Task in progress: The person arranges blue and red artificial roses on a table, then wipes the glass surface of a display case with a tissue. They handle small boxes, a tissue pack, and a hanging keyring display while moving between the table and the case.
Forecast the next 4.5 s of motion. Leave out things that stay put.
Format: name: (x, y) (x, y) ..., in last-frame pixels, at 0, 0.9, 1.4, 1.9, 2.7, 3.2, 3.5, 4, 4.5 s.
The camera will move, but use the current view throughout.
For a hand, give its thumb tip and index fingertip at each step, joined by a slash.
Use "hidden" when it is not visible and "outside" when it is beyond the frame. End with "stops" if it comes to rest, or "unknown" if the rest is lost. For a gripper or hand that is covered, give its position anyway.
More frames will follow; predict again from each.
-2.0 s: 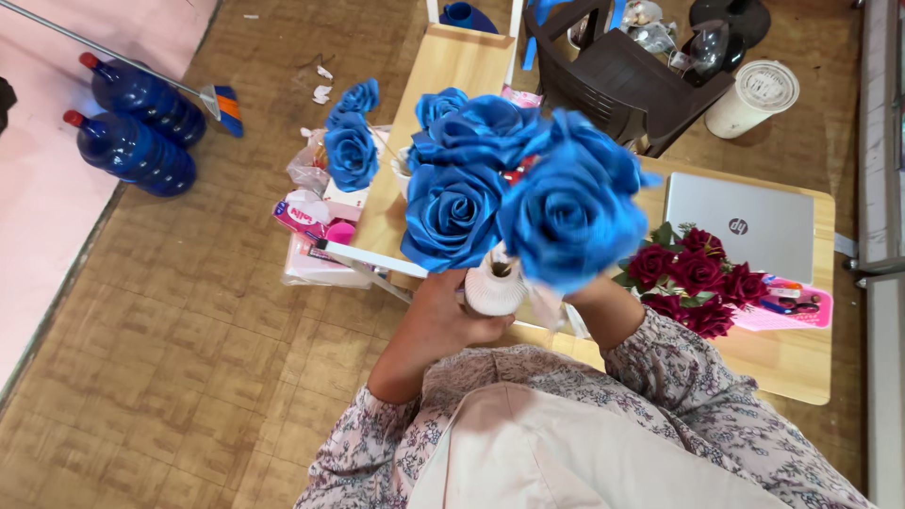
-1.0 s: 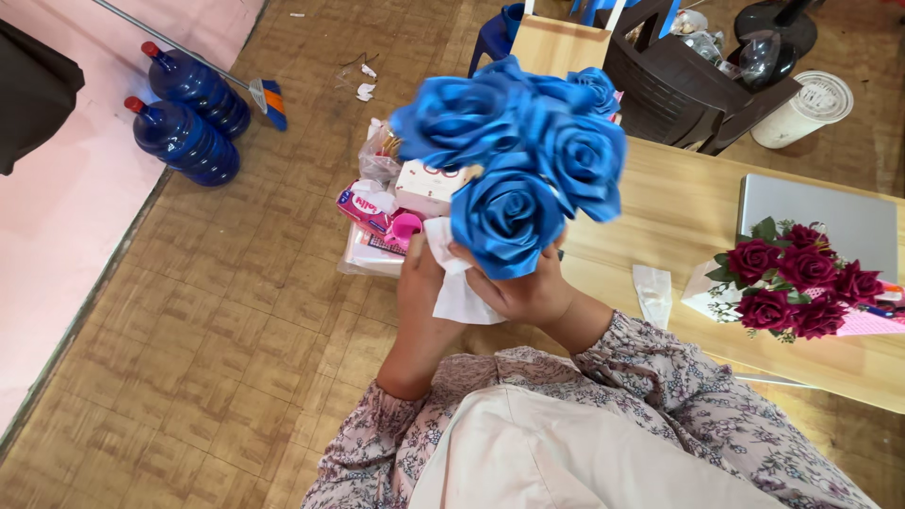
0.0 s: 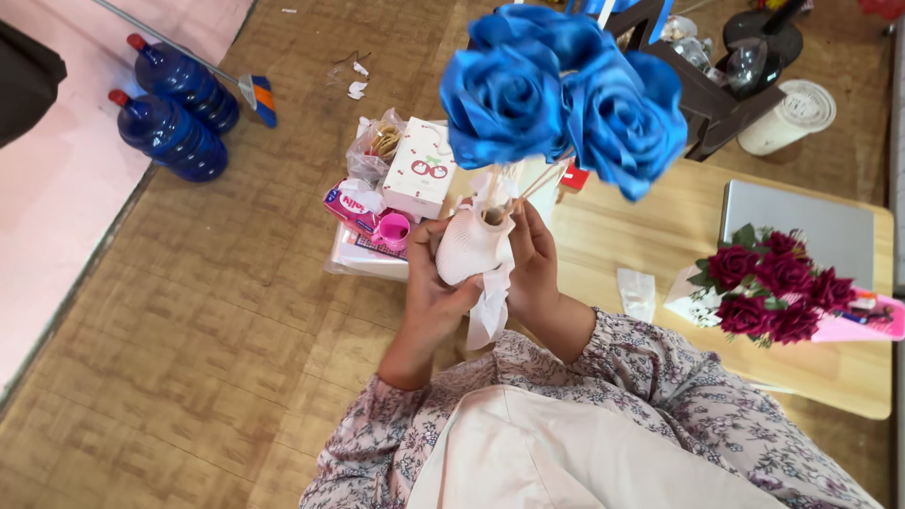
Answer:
round white vase of blue roses: (530, 141) (518, 145) (468, 164) (464, 219) (324, 191) (358, 205) (423, 181) (626, 149) (534, 208)
white tissue: (491, 294) (545, 263) (510, 285) (414, 298) (388, 275) (389, 248) (430, 231) (494, 205) (549, 182)
left hand: (484, 275)/(445, 221) (459, 221)/(501, 209) (426, 237)/(471, 223) (425, 269)/(465, 264) (329, 266)/(380, 244) (335, 260)/(389, 244) (374, 241)/(410, 225) (424, 169)/(425, 159) (496, 195)/(499, 175)
right hand: (521, 214)/(491, 208) (521, 177)/(511, 168) (484, 221)/(469, 200) (447, 228)/(426, 223) (407, 273)/(394, 246) (412, 263)/(389, 240) (412, 301)/(400, 237) (529, 214)/(541, 175) (534, 202)/(538, 175)

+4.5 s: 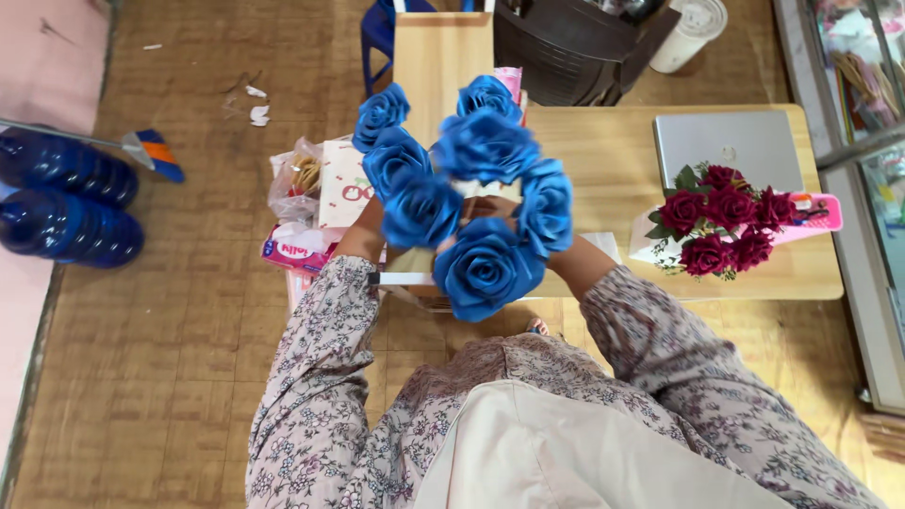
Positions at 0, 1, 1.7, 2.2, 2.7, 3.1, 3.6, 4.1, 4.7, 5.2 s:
round white vase of blue roses: (481, 219) (439, 241) (432, 219) (435, 212) (436, 206) (433, 211) stops
ribbed white vase of blue roses: (431, 130) (431, 130) (431, 130) (431, 130) (431, 130) (431, 130) (430, 105) (426, 95) (426, 109) (426, 109)
white tissue: (488, 188) hidden hidden (457, 194) (458, 189) hidden hidden hidden hidden hidden
left hand: (438, 209)/(435, 187) (408, 200)/(413, 198) (413, 189)/(416, 185) (422, 170)/(424, 163) (432, 155)/(434, 146) (438, 154)/(439, 143) (443, 146)/(443, 134) (430, 163)/(430, 149) (411, 196)/(411, 181) (398, 196)/(398, 177)
right hand: (479, 215)/(474, 183) (456, 267)/(432, 251) (453, 266)/(440, 243) (448, 266)/(434, 229) (449, 267)/(435, 229) (450, 269)/(439, 239) (452, 261)/(443, 235) (442, 146)/(437, 141) (447, 256)/(437, 238) (457, 258)/(445, 225)

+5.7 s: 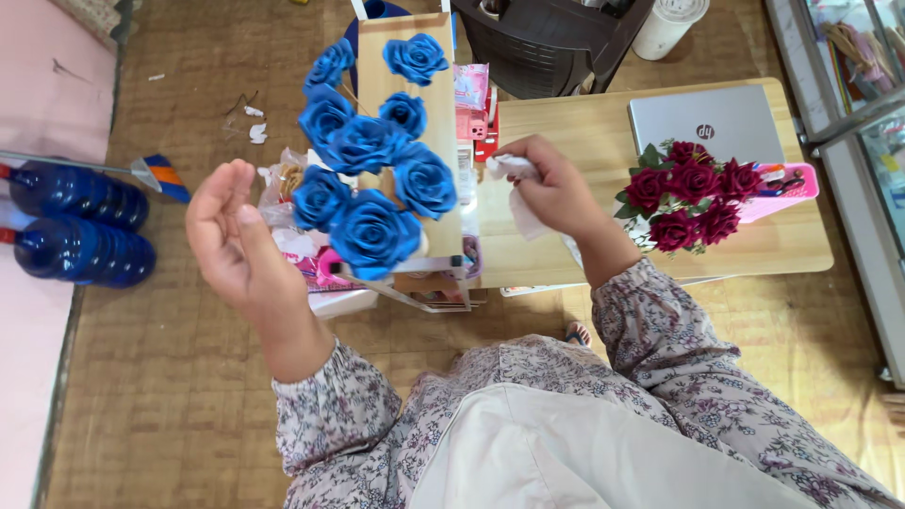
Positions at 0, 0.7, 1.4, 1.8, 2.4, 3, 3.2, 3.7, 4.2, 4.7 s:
ribbed white vase of blue roses: (371, 96) (371, 96) (371, 96) (371, 96) (371, 96) (371, 96) (371, 96) (369, 113) (373, 130) (374, 130)
white vase of red roses: (684, 198) (684, 198) (647, 212) (652, 210) (647, 173) (599, 97) (582, 27) outside (377, 25) (372, 23)
white tissue: (520, 191) (781, 156) (759, 229) (742, 242) (733, 238) (628, 196) (601, 146) (492, 102) (461, 127) (461, 118)
left hand: (249, 208)/(234, 174) (600, 250)/(586, 242) (629, 245)/(624, 231) (634, 228)/(631, 210) (624, 204)/(615, 174) (550, 179)/(521, 141) (491, 173)/(452, 152) (442, 152)/(403, 136) (445, 160)/(408, 147) (457, 164)/(417, 148)
right hand: (522, 183)/(498, 158) (784, 138)/(776, 119) (741, 192)/(737, 191) (725, 208)/(715, 204) (686, 222)/(676, 189) (591, 179)/(586, 147) (562, 132)/(567, 73) (451, 80)/(470, 18) (417, 113)/(419, 55) (422, 116)/(418, 53)

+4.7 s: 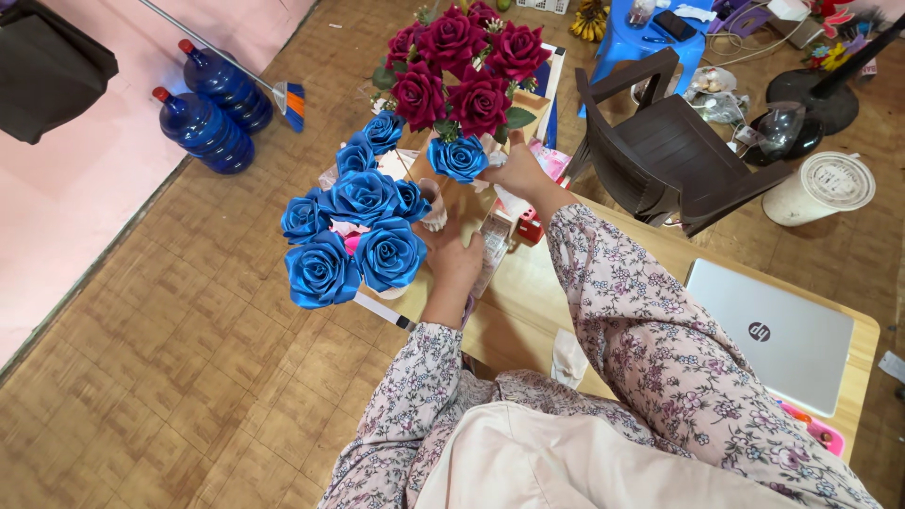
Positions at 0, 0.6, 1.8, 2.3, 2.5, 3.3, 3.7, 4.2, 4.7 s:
white vase of red roses: (464, 85) (451, 106) stops
pink basket of pens: (812, 428) (812, 428) (743, 422) (656, 321) (640, 199) (534, 55) (521, 83) stops
white tissue: (509, 195) (587, 282) outside (656, 385) (626, 279) (538, 146) (539, 163) (569, 333) (620, 343)
white tissue: (568, 359) (568, 359) (568, 359) (568, 359) (568, 359) (568, 359) (568, 359) (553, 379) (591, 358)
left hand: (478, 234)/(452, 201) (566, 280)/(547, 234) (696, 421)/(706, 369) (601, 339)/(597, 285) (556, 325)/(549, 283) (524, 278)/(522, 241) (518, 272)/(516, 238) (523, 295)/(516, 265) (538, 353)/(531, 325)
right hand: (474, 177)/(502, 123) (597, 249)/(605, 235) (722, 459)/(765, 424) (643, 348)/(672, 308) (622, 235)/(662, 204) (519, 104)/(548, 64) (542, 126)/(562, 95) (544, 373)/(538, 345) (619, 344)/(622, 334)

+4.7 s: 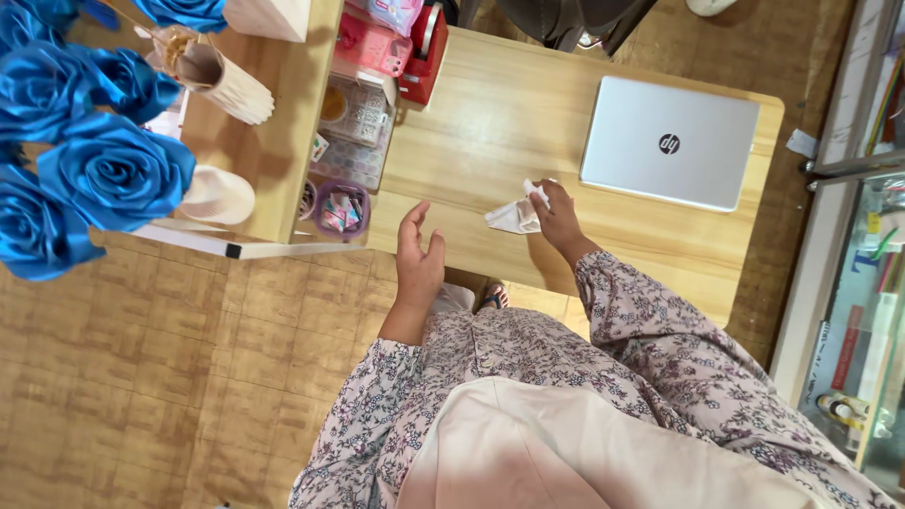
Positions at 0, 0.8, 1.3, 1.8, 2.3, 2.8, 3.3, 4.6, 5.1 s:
white tissue: (536, 194) (609, 230) (643, 276) (856, 411) outside outside outside hidden outside
white tissue: (512, 218) (533, 211) stops
left hand: (439, 232)/(425, 203) (564, 239)/(568, 218) (618, 275)/(627, 271) (805, 376)/(815, 367) outside outside outside outside outside
right hand: (535, 195)/(538, 184) (633, 221)/(638, 212) (636, 284)/(650, 271) (847, 421)/(864, 412) outside outside outside outside outside

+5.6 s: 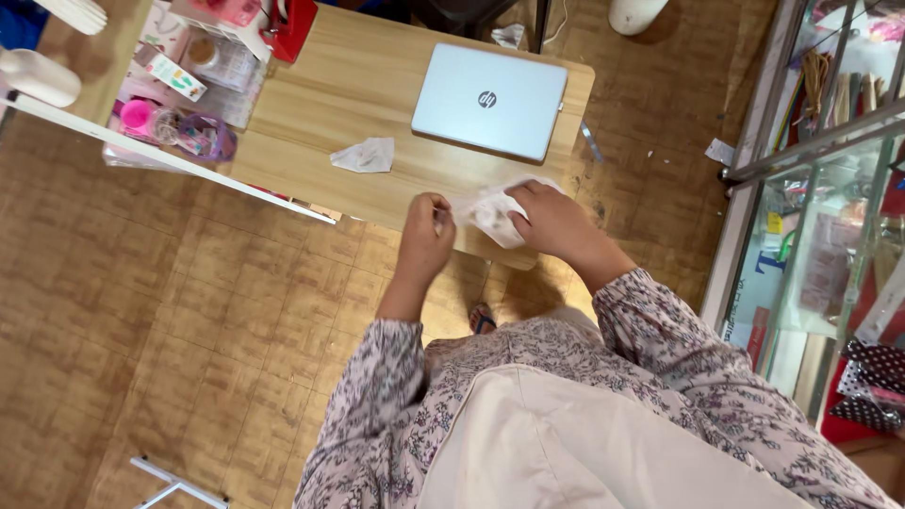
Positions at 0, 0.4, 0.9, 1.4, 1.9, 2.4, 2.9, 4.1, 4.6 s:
translucent plastic bag: (498, 212) (467, 197) (454, 229) (476, 182) (494, 203) stops
spray bottle of yellow liquid: outside outside outside outside outside outside outside outside (762, 417)
left hand: (448, 217)/(444, 206) (440, 190)/(425, 163) (418, 260)/(403, 241) (425, 165)/(441, 169) (433, 160)/(435, 160) (450, 155)/(417, 146) (889, 330)/(902, 306) outside (758, 455)/(791, 431)
right hand: (513, 220)/(511, 193) (529, 181)/(526, 176) (521, 245)/(522, 247) (502, 195)/(493, 175) (575, 227)/(575, 206) (869, 351)/(889, 346) outside outside (804, 470)/(817, 444)

